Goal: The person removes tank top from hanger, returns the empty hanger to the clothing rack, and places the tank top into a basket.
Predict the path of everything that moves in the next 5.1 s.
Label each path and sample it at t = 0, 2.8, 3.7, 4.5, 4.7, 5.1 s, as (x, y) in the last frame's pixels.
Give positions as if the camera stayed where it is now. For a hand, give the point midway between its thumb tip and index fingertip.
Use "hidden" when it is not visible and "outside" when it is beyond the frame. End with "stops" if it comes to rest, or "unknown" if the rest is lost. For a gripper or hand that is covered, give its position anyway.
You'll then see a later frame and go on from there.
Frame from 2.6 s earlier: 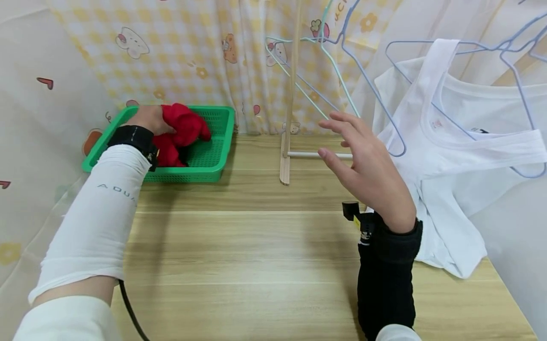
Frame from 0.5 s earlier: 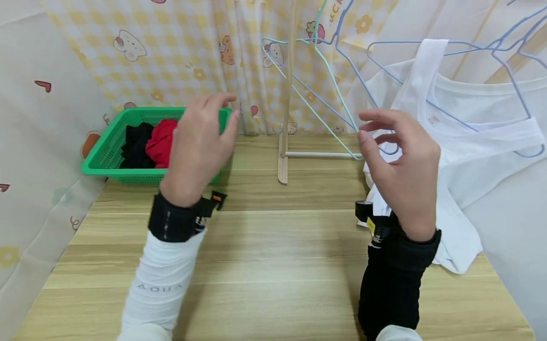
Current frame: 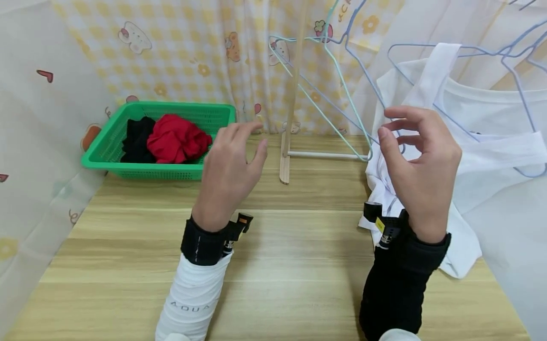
white tank top: (457, 152) (426, 151) (407, 187) (377, 197) (361, 195) (302, 208)
blue wire hanger: (489, 99) (481, 92) (432, 177) (384, 181) (358, 172) (299, 157)
left hand: (261, 132) (250, 136) (247, 137) (246, 136) (252, 139) (238, 139)
right hand: (387, 117) (512, 41) (443, 153) (386, 162) (368, 151) (315, 122)

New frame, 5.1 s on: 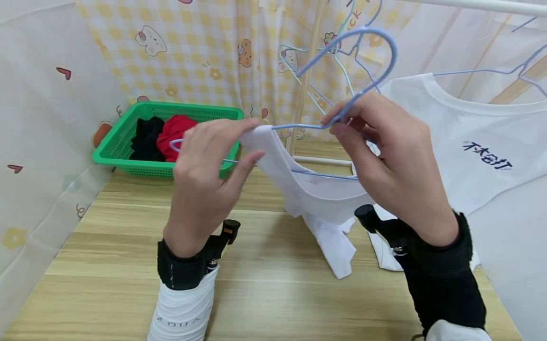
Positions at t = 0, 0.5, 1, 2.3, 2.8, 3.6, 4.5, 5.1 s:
white tank top: (318, 201) (301, 203) (300, 202) (296, 210) (298, 217) stops
blue wire hanger: (320, 152) (294, 151) (328, 155) (331, 128) (369, 109) (480, 115) (421, 135) (420, 90)
left hand: (258, 136) (246, 130) (236, 124) (253, 140) (262, 151) stops
right hand: (332, 123) (305, 129) (338, 128) (390, 126) (424, 122) outside (461, 119) (446, 43)

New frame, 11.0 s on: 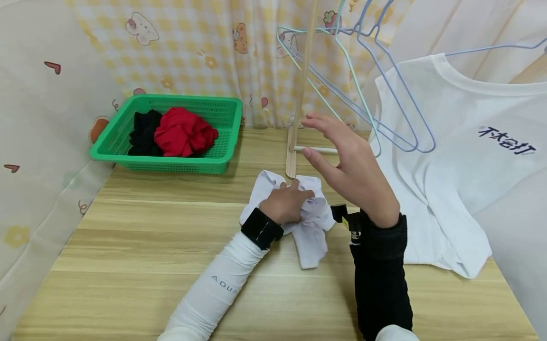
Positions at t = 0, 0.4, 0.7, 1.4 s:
left hand: (306, 206) (304, 202) (299, 197) unknown

